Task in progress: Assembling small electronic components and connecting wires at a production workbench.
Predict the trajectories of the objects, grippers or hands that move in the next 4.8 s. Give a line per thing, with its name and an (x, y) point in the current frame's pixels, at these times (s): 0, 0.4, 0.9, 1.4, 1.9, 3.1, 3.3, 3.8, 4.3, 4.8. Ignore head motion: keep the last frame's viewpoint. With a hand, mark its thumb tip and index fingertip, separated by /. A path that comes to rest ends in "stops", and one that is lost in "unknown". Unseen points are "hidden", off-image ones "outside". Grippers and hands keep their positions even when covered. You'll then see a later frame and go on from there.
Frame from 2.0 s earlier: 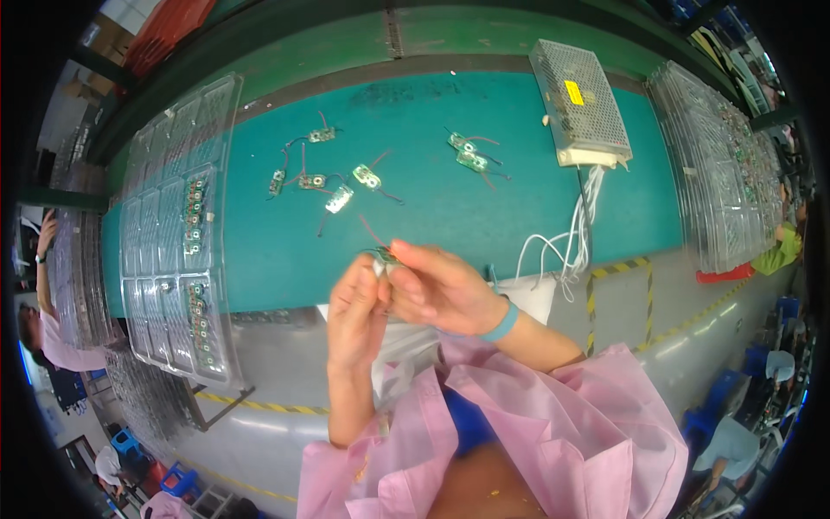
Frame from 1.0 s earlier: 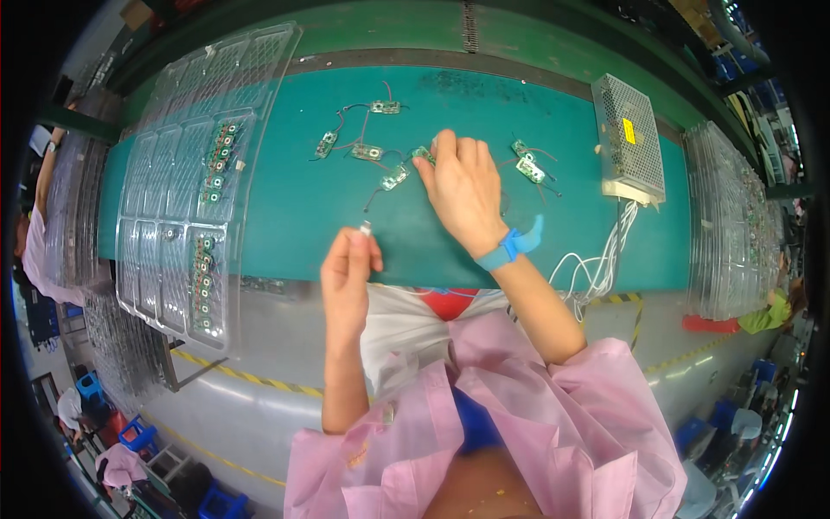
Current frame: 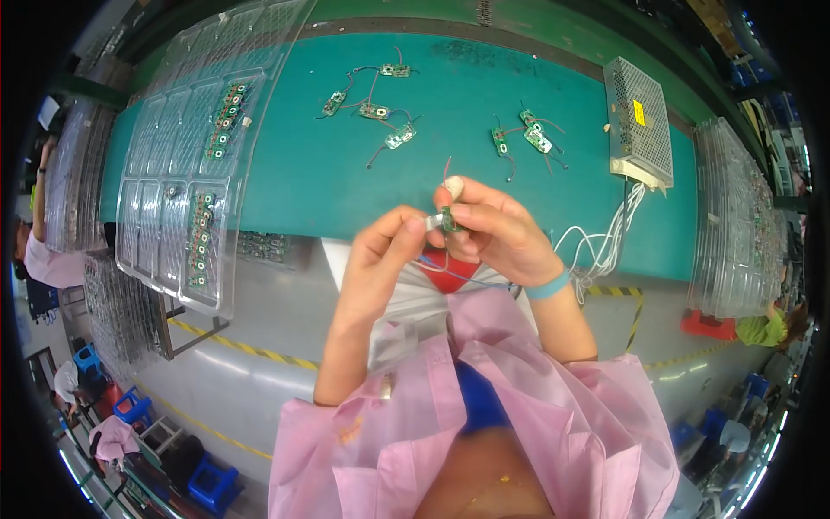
white test cable connector: (433, 222) (432, 224) (431, 226) (429, 227) (412, 229) (362, 249) (352, 247) (357, 233) (376, 220) (414, 208)
small green circuit board with wires: (499, 141) (499, 141) (499, 141) (499, 141) (499, 141) (535, 116) stops
small green circuit board with wires: (447, 221) (446, 224) (443, 226) (438, 229) (430, 227) (481, 141) (494, 122) stops
small green circuit board with wires: (401, 136) (401, 136) (401, 136) (401, 136) (401, 136) (401, 136) (401, 136) (400, 143) (467, 141) (449, 174)
small green circuit board with wires: (530, 121) (530, 121) (530, 121) (530, 121) (530, 121) (530, 121) (555, 110) stops
left hand: (414, 221)/(435, 236) (415, 224)/(433, 238) (414, 223)/(432, 239) (413, 219)/(428, 240) (397, 226)/(414, 239) (350, 248)/(363, 276) (343, 248)/(354, 270) (345, 233)/(358, 256) (367, 224)/(381, 244) (405, 214)/(419, 233)
right hand: (457, 210)/(439, 204) (458, 215)/(440, 209) (453, 215)/(438, 209) (451, 215)/(435, 211) (433, 223)/(421, 222) (500, 155)/(510, 136) (522, 142)/(529, 122) (413, 149)/(407, 130) (476, 135)/(464, 136) (457, 174)/(442, 174)

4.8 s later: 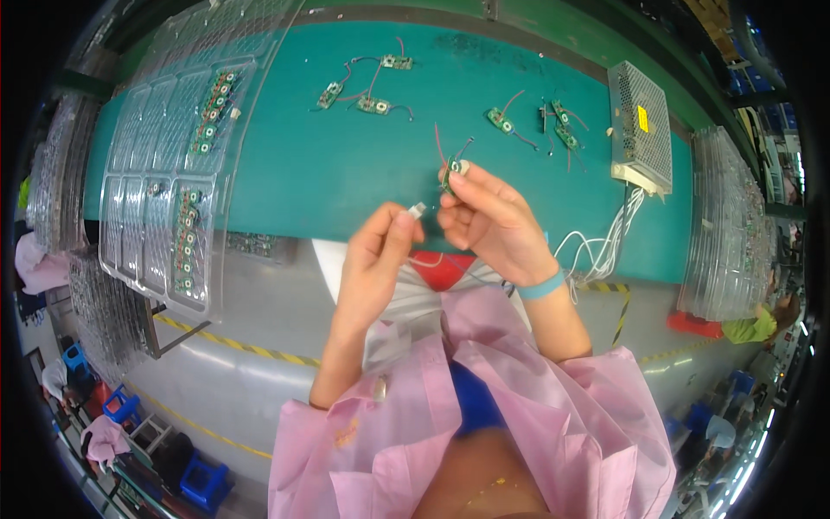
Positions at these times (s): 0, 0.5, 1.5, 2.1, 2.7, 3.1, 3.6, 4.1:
white test cable connector: (416, 210) (424, 223) (415, 246) (361, 191) (362, 199) (420, 231) (433, 248) (425, 258)
small green circuit board with wires: (453, 175) (436, 203) (423, 237) (512, 155) stops
small green circuit board with wires: (373, 104) (373, 104) (373, 104) (373, 104) (381, 118) (432, 223) (447, 246) (435, 258)
left hand: (407, 216)/(420, 236) (419, 235)/(425, 232) (386, 247)/(405, 266) (352, 199)/(368, 220) (351, 204)/(370, 226) (402, 232)/(414, 249) (413, 247)/(423, 265) (413, 256)/(417, 274)
right hand: (463, 176)/(447, 175) (453, 206)/(429, 203) (456, 218)/(473, 272) (466, 185)/(445, 202) (386, 131)/(391, 126) (444, 218)/(426, 211) (458, 239)/(441, 237) (441, 250)/(427, 250)

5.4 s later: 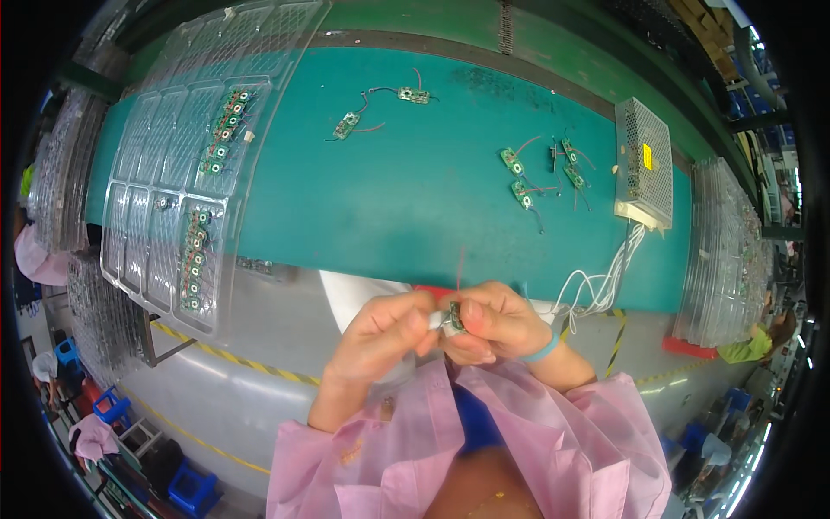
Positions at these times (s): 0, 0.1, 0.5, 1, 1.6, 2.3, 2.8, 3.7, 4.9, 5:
white test cable connector: (436, 319) (433, 319) (371, 288) (339, 233) (340, 237) (347, 237) (355, 236) (411, 243) stops
small green circuit board with wires: (453, 318) (451, 319) (549, 244) (453, 178) stops
small green circuit board with wires: (414, 95) (414, 95) (414, 95) (414, 95) (414, 95) (414, 95) (412, 94) (422, 219) (413, 221) (415, 217)
left hand: (421, 312)/(423, 336) (419, 314)/(421, 338) (352, 285)/(364, 307) (328, 240)/(346, 262) (331, 240)/(347, 265) (340, 243)/(353, 261) (347, 246)/(360, 262) (405, 253)/(415, 258) (402, 255)/(403, 248) (406, 253)/(409, 244)
right hand: (468, 306)/(439, 340) (466, 308)/(437, 341) (557, 241)/(557, 250) (527, 174)/(519, 208) (529, 181)/(540, 232) (458, 179)/(470, 191) (419, 88)/(427, 79) (441, 224)/(416, 224) (427, 223)/(400, 229) (432, 221)/(405, 228)

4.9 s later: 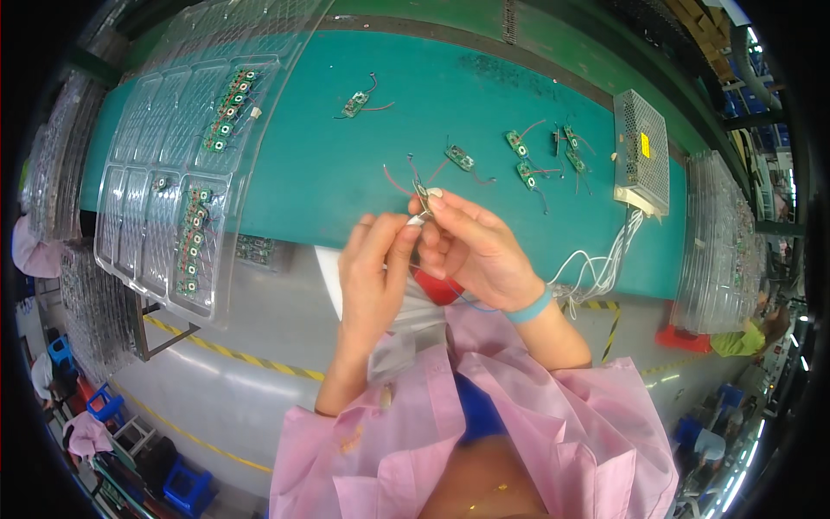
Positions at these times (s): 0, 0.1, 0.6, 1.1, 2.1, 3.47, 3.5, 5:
white test cable connector: (416, 221) (419, 218) (400, 211) (397, 202) (391, 191) (393, 194) (393, 194) (390, 211)
small green circuit board with wires: (424, 200) (427, 196) (406, 194) (404, 183) (398, 173) (409, 182) (409, 182) (407, 201)
left hand: (413, 235)/(414, 228) (416, 233)/(420, 224) (399, 221)/(400, 226) (394, 209)/(398, 210) (388, 200)/(396, 210) (382, 195)/(395, 221) (381, 194)/(395, 222) (374, 202)/(398, 235)
right hand: (440, 201)/(412, 208) (445, 200)/(417, 206) (422, 193)/(394, 198) (421, 181)/(394, 195) (413, 174)/(397, 204) (432, 177)/(413, 201) (432, 177)/(414, 202) (425, 190)/(414, 238)

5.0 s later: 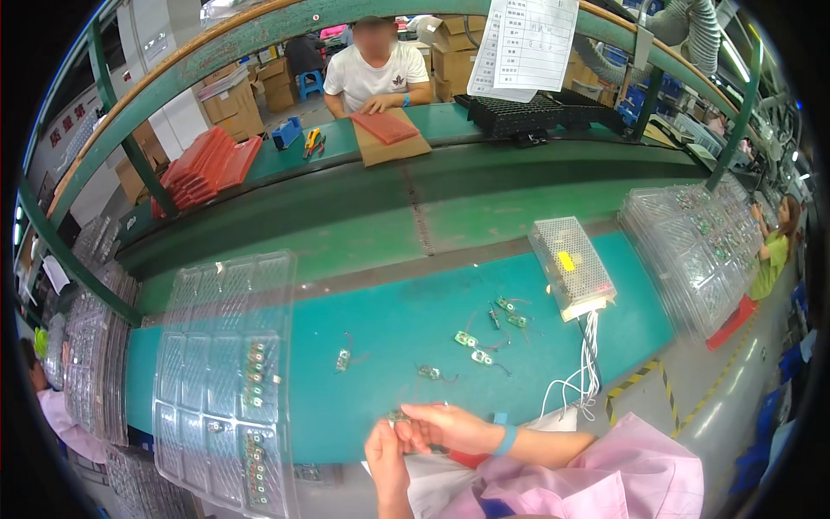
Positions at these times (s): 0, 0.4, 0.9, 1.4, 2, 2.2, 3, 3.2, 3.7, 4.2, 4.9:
white test cable connector: (392, 424) (391, 424) (392, 428) hidden hidden hidden (402, 438) (404, 440) (405, 439) (403, 441) (397, 442)
small green circuit board with wires: (399, 415) (398, 417) (398, 421) (406, 419) (409, 430) (415, 431) (425, 429) (418, 434) (416, 434) (407, 436) (400, 438)
left hand: (378, 423)/(404, 436) (377, 423)/(404, 436) (377, 427)/(404, 439) (382, 423)/(406, 432) (382, 438)/(400, 446) (388, 434)/(406, 444) (381, 437)/(398, 445) (389, 438)/(401, 451) stops
right hand: (406, 405)/(412, 437) (409, 405)/(415, 439) (412, 412)/(414, 440) (414, 405)/(403, 436) (433, 376)/(419, 416) (415, 404)/(419, 435) (417, 406)/(440, 441) (411, 415)/(439, 448) (410, 418)/(436, 451) (397, 423)/(419, 448) (400, 428)/(430, 457)

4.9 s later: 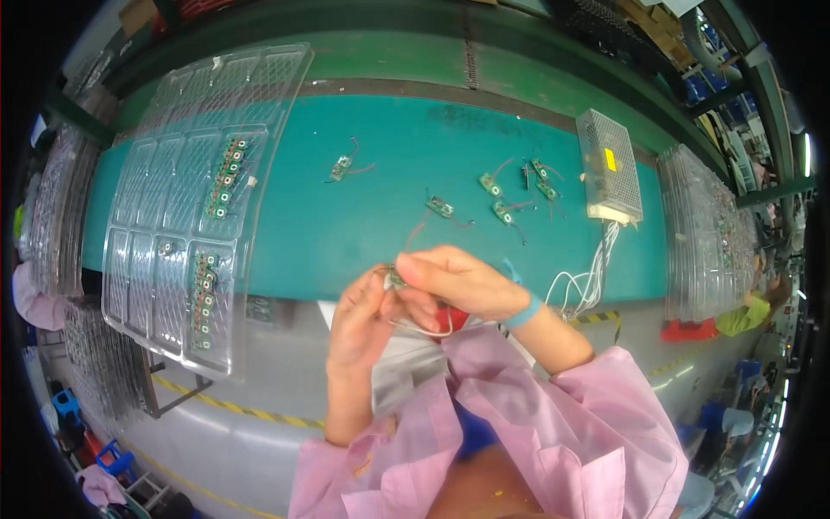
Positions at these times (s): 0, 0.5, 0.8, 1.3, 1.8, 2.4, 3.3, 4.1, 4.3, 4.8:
white test cable connector: (388, 282) (327, 268) (323, 237) (332, 242) (336, 242) (339, 244) (344, 246) (356, 239) (369, 255) (382, 263)
small green circuit board with wires: (394, 276) (466, 154) (430, 142) (411, 158) (432, 176) stops
small green circuit board with wires: (340, 167) (340, 167) (340, 167) (340, 167) (340, 167) (339, 168) (335, 157) (366, 242) (380, 252) (401, 263)
left hand: (378, 272)/(395, 300) (318, 269)/(338, 281) (320, 248)/(333, 263) (325, 252)/(335, 268) (332, 252)/(340, 266) (334, 254)/(340, 267) (342, 257)/(343, 266) (351, 245)/(365, 264) (360, 257)/(377, 278) (367, 262)/(392, 280)
right hand: (406, 260)/(431, 310) (483, 155)/(477, 182) (440, 169)/(453, 156) (428, 175)/(434, 166) (458, 174)/(461, 159) (355, 165)/(343, 146) (349, 162)/(349, 152) (373, 240)/(375, 254) (387, 237)/(388, 254) (412, 248)/(410, 263)

